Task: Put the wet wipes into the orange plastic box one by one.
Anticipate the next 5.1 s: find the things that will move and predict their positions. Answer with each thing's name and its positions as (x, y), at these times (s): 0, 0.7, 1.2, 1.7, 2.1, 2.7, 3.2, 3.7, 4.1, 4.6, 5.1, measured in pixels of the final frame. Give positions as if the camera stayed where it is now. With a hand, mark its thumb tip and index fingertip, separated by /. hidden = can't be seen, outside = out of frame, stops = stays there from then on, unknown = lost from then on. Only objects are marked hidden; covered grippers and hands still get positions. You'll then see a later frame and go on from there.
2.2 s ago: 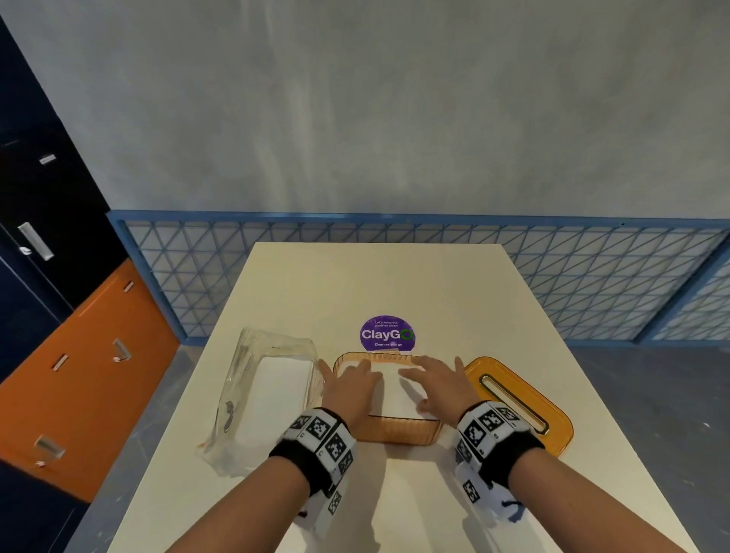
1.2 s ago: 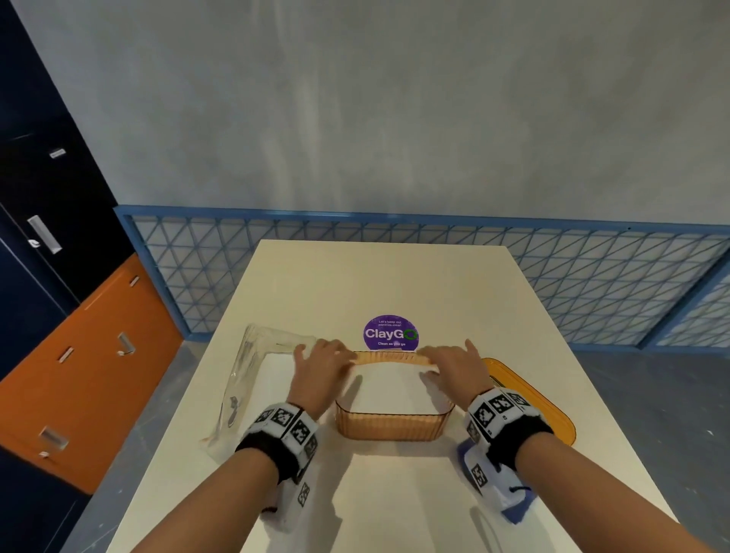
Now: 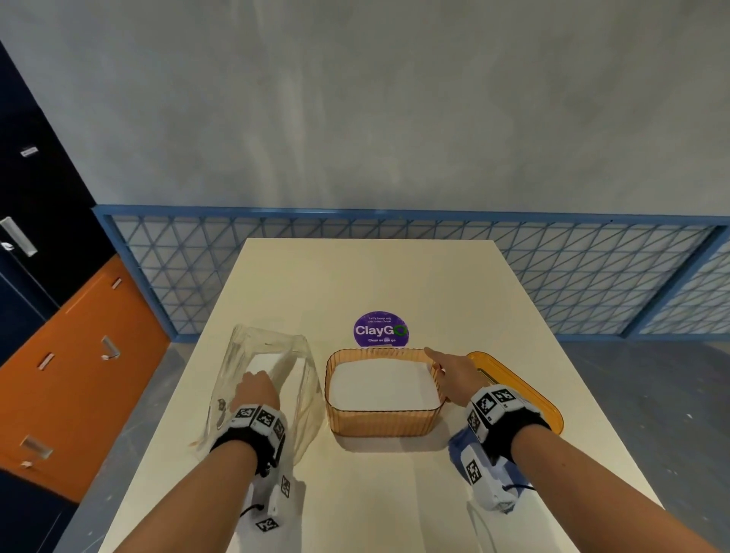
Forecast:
white wet wipe: (266, 371) (362, 341) (381, 338) (381, 379) (379, 378) (379, 379) (382, 387) stops
white wet wipe: hidden (262, 387) (262, 387) (262, 387) (262, 387) (262, 387) (262, 387) (270, 368) (266, 368) (363, 334) (377, 324)
left hand: (265, 386)/(260, 376) (372, 379)/(365, 335) (342, 342)/(318, 325) (341, 372)/(336, 330) (344, 388)/(371, 366) (348, 392)/(372, 370) (294, 389)/(276, 380) (290, 382)/(280, 382) (277, 384)/(274, 375) (335, 353)/(353, 329) (346, 330)/(317, 305)
right hand: (441, 369)/(426, 345) (384, 311)/(381, 306) (415, 313)/(411, 303) (422, 364)/(415, 339) (412, 400)/(390, 365) (401, 385)/(400, 368) (426, 360)/(418, 336) (445, 365)/(425, 344) (441, 367)/(428, 344) (363, 300)/(364, 311) (403, 305)/(402, 304)

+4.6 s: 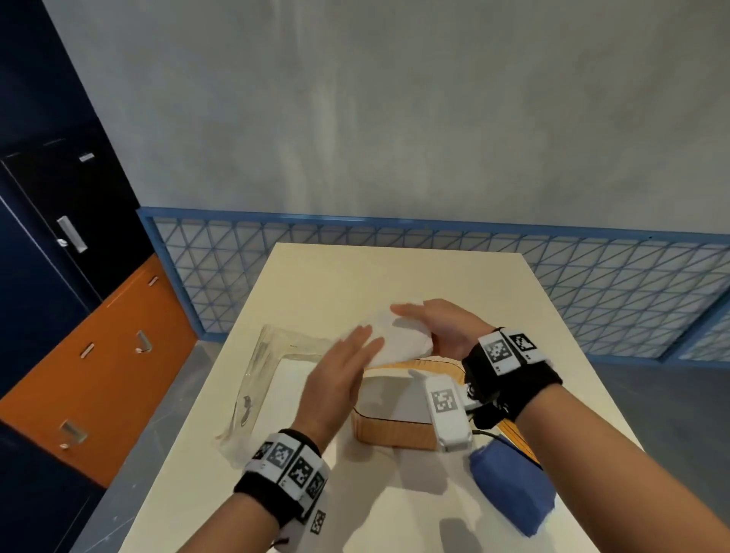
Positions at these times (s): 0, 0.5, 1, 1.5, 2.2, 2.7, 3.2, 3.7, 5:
white wet wipe: (394, 339) (408, 331) (423, 368) (416, 390) (409, 396) (412, 403) stops
white wet wipe: (287, 397) (287, 397) (287, 397) (287, 397) (287, 397) (295, 386) (300, 378) (299, 375) (392, 332)
left hand: (360, 357)/(379, 335) (371, 336)/(343, 310) (371, 361)/(373, 356) (361, 386)/(360, 342) (372, 412)/(397, 385) (320, 364)/(319, 358) (315, 409)/(297, 399) (304, 407)/(299, 395) (358, 329)/(333, 306)
right hand: (389, 307)/(389, 318) (429, 314)/(428, 313) (452, 366)/(454, 353) (442, 385)/(453, 360) (442, 424)/(413, 387) (460, 369)/(453, 350) (471, 381)/(453, 356) (471, 382)/(454, 356) (422, 308)/(411, 297)

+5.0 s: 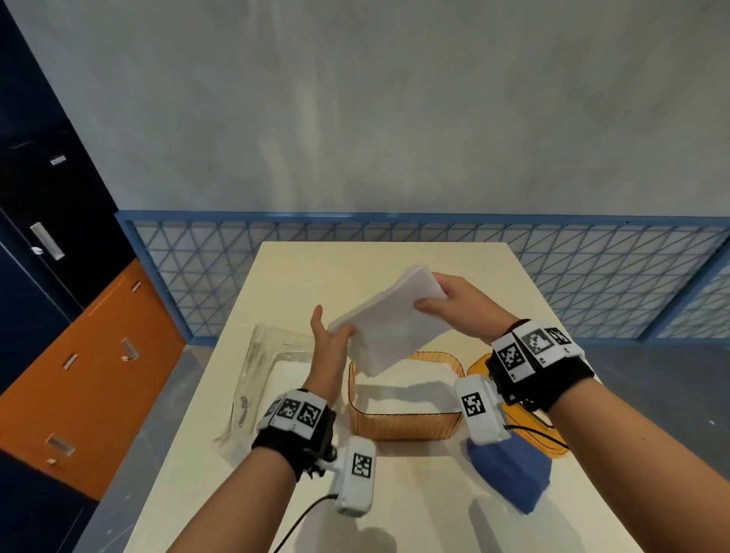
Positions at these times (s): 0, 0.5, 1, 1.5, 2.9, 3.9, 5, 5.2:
white wet wipe: (390, 322) (401, 355) (402, 358) (411, 357) (423, 344) (419, 377) (406, 384) (407, 388)
left hand: (352, 323)/(326, 302) (357, 366)/(333, 325) (350, 356)/(335, 327) (350, 352)/(359, 345) (364, 346)/(364, 332) (364, 381)/(349, 336) (363, 394)/(391, 368) (369, 392)/(389, 369)
right hand: (415, 298)/(404, 288) (436, 369)/(435, 351) (441, 369)/(437, 350) (443, 367)/(441, 348) (448, 352)/(447, 329) (446, 366)/(449, 352) (425, 392)/(422, 371) (439, 408)/(416, 376)

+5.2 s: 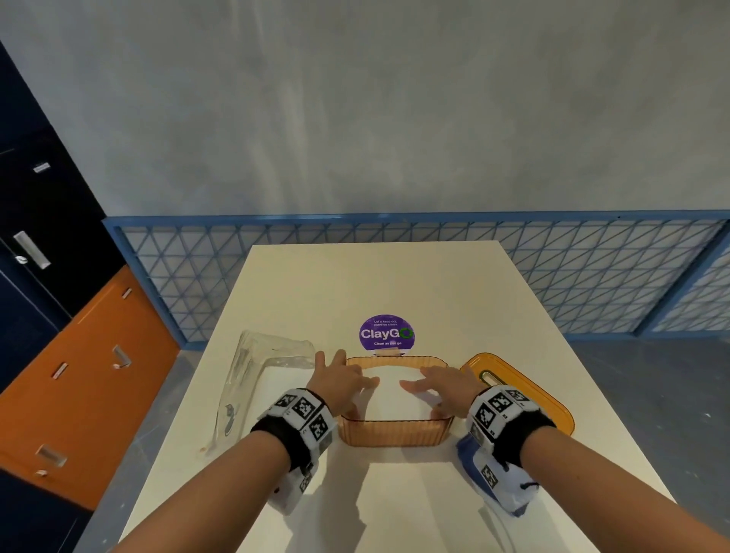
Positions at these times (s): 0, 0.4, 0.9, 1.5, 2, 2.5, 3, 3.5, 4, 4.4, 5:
white wet wipe: (275, 391) (275, 391) (284, 375) (280, 368) (332, 316) (371, 330) (391, 361) (393, 387) (382, 389) (386, 394) (393, 391)
left hand: (357, 397)/(377, 373) (295, 394)/(283, 388) (301, 418)/(284, 399) (290, 408)/(285, 395) (337, 356)/(346, 328) (344, 343)/(317, 318) (353, 357)/(353, 348) (348, 387)/(342, 342) (365, 409)/(335, 367) (364, 390)/(345, 352) (347, 365)/(346, 364)
right hand: (428, 412)/(404, 380) (447, 368)/(439, 349) (452, 376)/(444, 351) (452, 375)/(442, 349) (395, 287)/(382, 315) (407, 299)/(399, 295) (430, 360)/(430, 347) (432, 379)/(441, 354) (409, 409)/(402, 367) (409, 411)/(401, 371) (407, 410)/(397, 376)

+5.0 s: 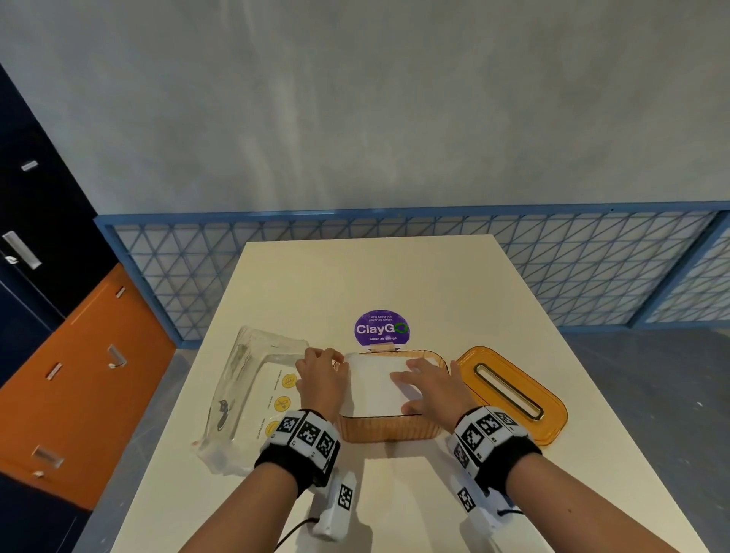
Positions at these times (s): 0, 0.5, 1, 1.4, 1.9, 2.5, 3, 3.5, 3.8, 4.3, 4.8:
left hand: (342, 360)/(341, 359) (356, 373)/(354, 365) (370, 379)/(364, 352) (349, 346)/(356, 344) (355, 369)/(357, 369) (356, 394)/(360, 393) (349, 370)/(353, 375) (346, 368)/(352, 374) (352, 399)/(362, 374) (370, 414)/(386, 377) (378, 399)/(385, 378)
right hand: (402, 403)/(392, 370) (402, 404)/(392, 371) (403, 399)/(379, 382) (405, 400)/(379, 385) (407, 377)/(403, 331) (420, 390)/(417, 389) (427, 369)/(424, 372) (426, 371)/(430, 379) (425, 372)/(429, 365) (450, 442)/(417, 399) (437, 404)/(412, 380)

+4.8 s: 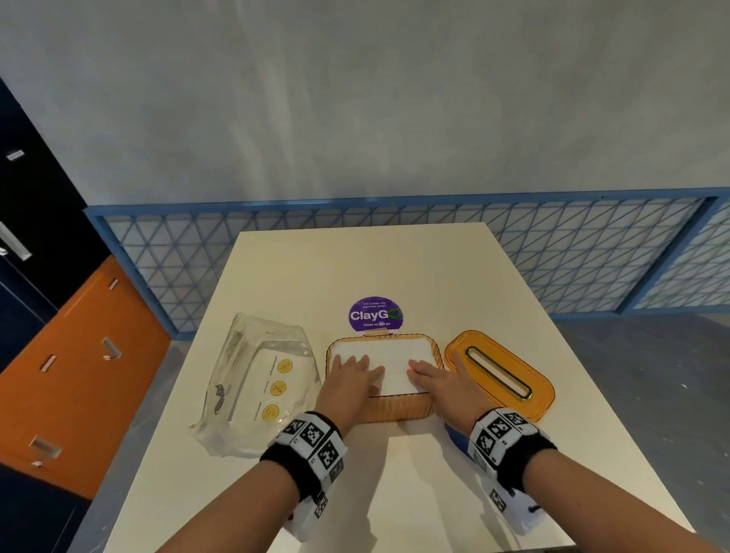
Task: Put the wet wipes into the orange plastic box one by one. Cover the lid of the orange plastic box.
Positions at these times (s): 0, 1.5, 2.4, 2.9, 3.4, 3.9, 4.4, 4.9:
orange slotted plastic lid: (500, 374) (492, 367) (382, 361) (382, 373) stops
left hand: (371, 380)/(379, 361) (372, 378)/(388, 359) (328, 377)/(329, 357) (328, 375)/(332, 359) (375, 358)/(378, 353) (367, 356)/(370, 361) (361, 354)/(361, 360) (351, 353)/(346, 355)
right hand: (429, 385)/(405, 362) (481, 398)/(503, 340) (403, 403)/(387, 321) (396, 409)/(378, 330) (396, 363)/(396, 359) (403, 352)/(402, 355) (412, 350)/(411, 350) (413, 344)/(412, 342)

